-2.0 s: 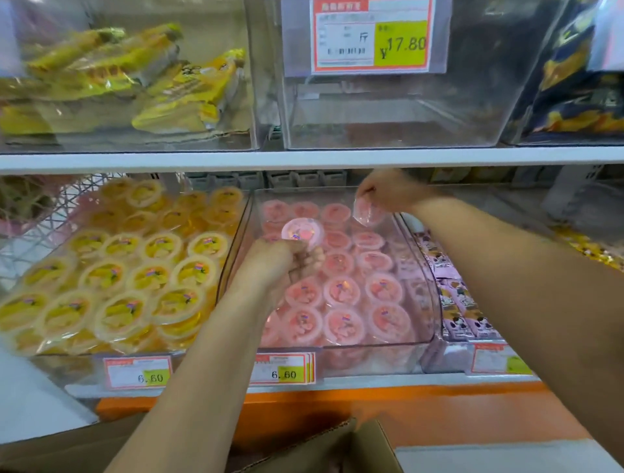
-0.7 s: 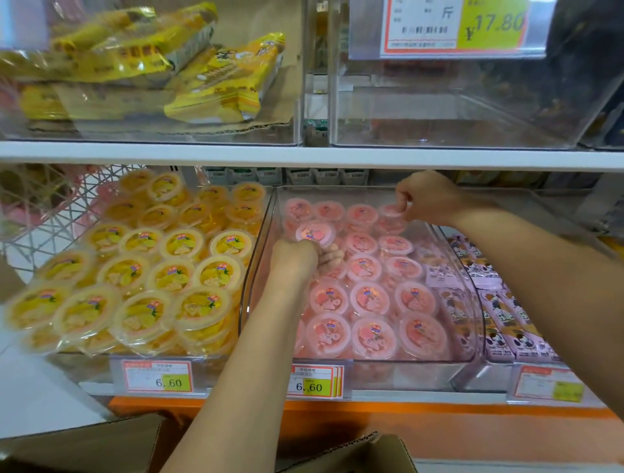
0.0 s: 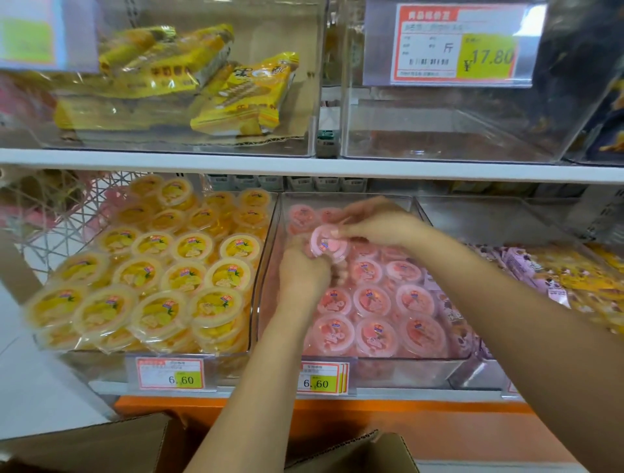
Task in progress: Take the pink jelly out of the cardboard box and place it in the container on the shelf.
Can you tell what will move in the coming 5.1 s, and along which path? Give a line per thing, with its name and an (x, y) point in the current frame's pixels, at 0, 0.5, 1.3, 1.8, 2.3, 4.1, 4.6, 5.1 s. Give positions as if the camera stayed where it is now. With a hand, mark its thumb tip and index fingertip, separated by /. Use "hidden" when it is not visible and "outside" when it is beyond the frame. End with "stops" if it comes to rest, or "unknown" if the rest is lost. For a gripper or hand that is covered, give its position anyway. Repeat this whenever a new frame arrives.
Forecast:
pink jelly cup: (330, 242) (305, 237) (300, 234) stops
pink jelly cup: hidden hidden hidden hidden hidden (340, 256) (346, 234) (336, 236)
pink jelly cup: hidden hidden hidden hidden hidden (395, 262) (381, 238) (366, 239)
left hand: (322, 260)/(322, 238) (310, 302)/(310, 279) outside outside outside (349, 269)/(357, 268) (352, 249)/(359, 251) (336, 248)/(350, 248)
right hand: (329, 235)/(327, 223) (310, 243)/(311, 244) outside outside outside (408, 259)/(412, 249) (386, 220)/(392, 219) (364, 234)/(360, 225)

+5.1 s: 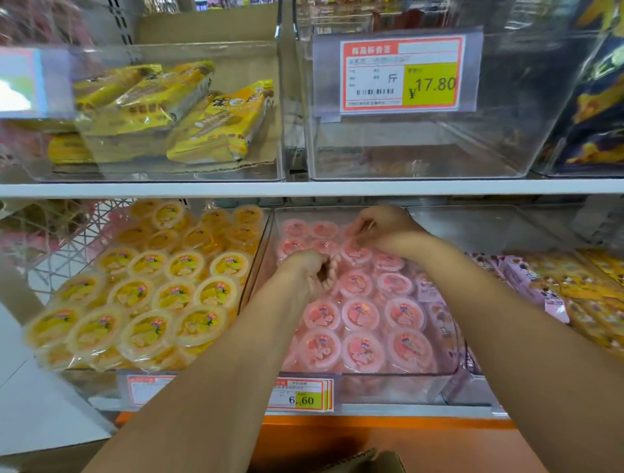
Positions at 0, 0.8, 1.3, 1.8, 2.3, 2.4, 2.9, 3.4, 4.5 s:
pink jelly cup: hidden hidden hidden hidden outside outside outside (353, 433) (309, 276)
pink jelly cup: hidden hidden hidden hidden outside outside outside (457, 400) (394, 251)
left hand: (327, 261)/(339, 262) outside outside outside outside outside outside/(344, 468) (378, 434)/(416, 433) (303, 259)/(317, 269)
right hand: (354, 246)/(349, 238) outside outside outside outside outside outside (436, 424)/(446, 378) (396, 241)/(394, 240)

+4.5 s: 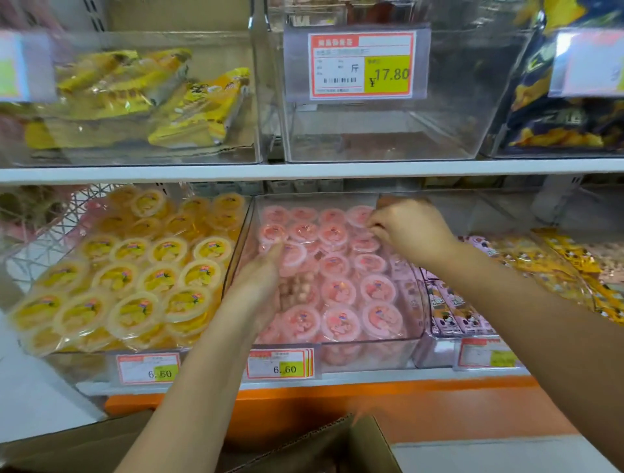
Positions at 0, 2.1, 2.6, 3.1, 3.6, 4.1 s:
pink jelly cup: (290, 257) (268, 255) stops
pink jelly cup: hidden hidden hidden outside outside (282, 345)
pink jelly cup: hidden hidden hidden hidden outside (379, 288)
left hand: (284, 240)/(297, 250) outside outside outside outside (280, 373)/(275, 381)
right hand: (370, 222)/(368, 222) outside outside outside outside (385, 291)/(388, 279)

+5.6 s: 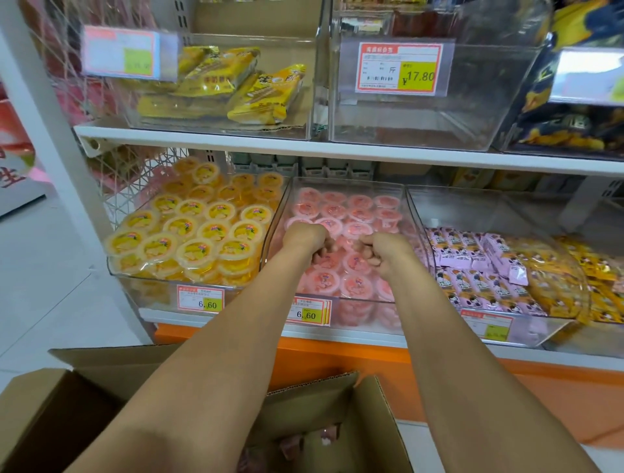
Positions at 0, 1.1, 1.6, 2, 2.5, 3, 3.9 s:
pink jelly cup: hidden hidden hidden hidden (296, 464) (332, 297) (308, 247)
pink jelly cup: hidden hidden hidden hidden (342, 422) (402, 321) (399, 222)

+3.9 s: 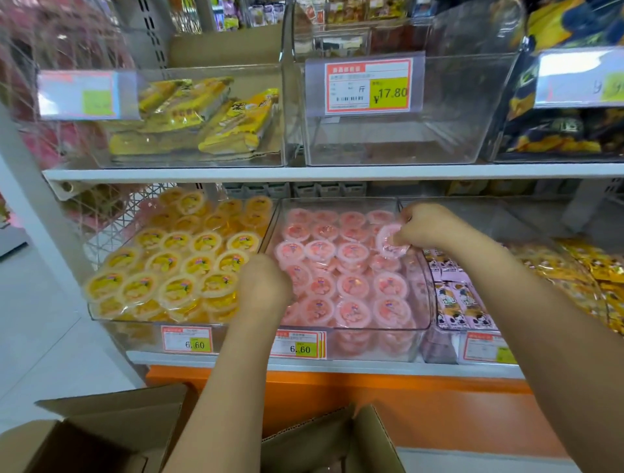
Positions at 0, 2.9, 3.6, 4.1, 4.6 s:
pink jelly cup: (392, 241) hidden (387, 256) (387, 256) hidden
pink jelly cup: hidden hidden (308, 379) (308, 314) (320, 283)
pink jelly cup: hidden outside (362, 392) (386, 272) (377, 265)
left hand: (287, 288)/(279, 287) outside (303, 431)/(316, 385) (299, 306)/(316, 314) (309, 284)/(324, 293)
right hand: (391, 238)/(399, 224) outside (361, 427)/(349, 387) (384, 279)/(374, 269) (378, 259)/(372, 259)

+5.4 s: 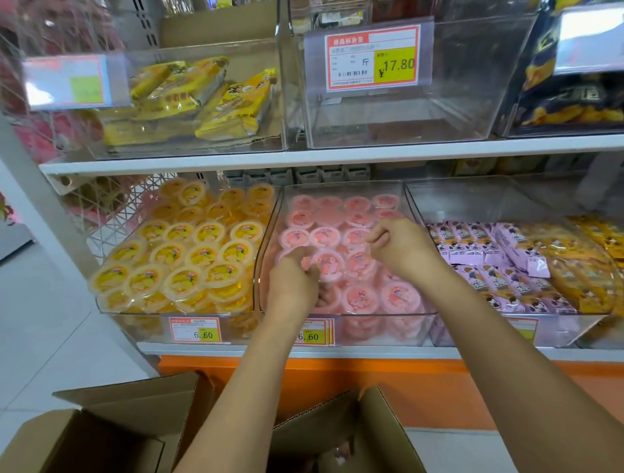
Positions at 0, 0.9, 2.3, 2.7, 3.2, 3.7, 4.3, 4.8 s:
pink jelly cup: hidden hidden hidden outside (308, 449) (319, 309) (315, 286) (298, 285)
pink jelly cup: (342, 452) (342, 452) (339, 462) (328, 467) (351, 439) (420, 278) (389, 261) (398, 261)
left hand: (313, 265)/(315, 246) (329, 275)/(330, 256) outside outside (298, 459)/(310, 457) (324, 328)/(323, 328) (323, 298)/(325, 297) (307, 294)/(292, 280)
right hand: (381, 242)/(366, 244) (380, 253)/(376, 252) (333, 445)/(333, 453) (333, 469)/outside (364, 451)/(330, 433) (419, 286)/(406, 267) (395, 238)/(396, 237) (421, 236)/(420, 236)

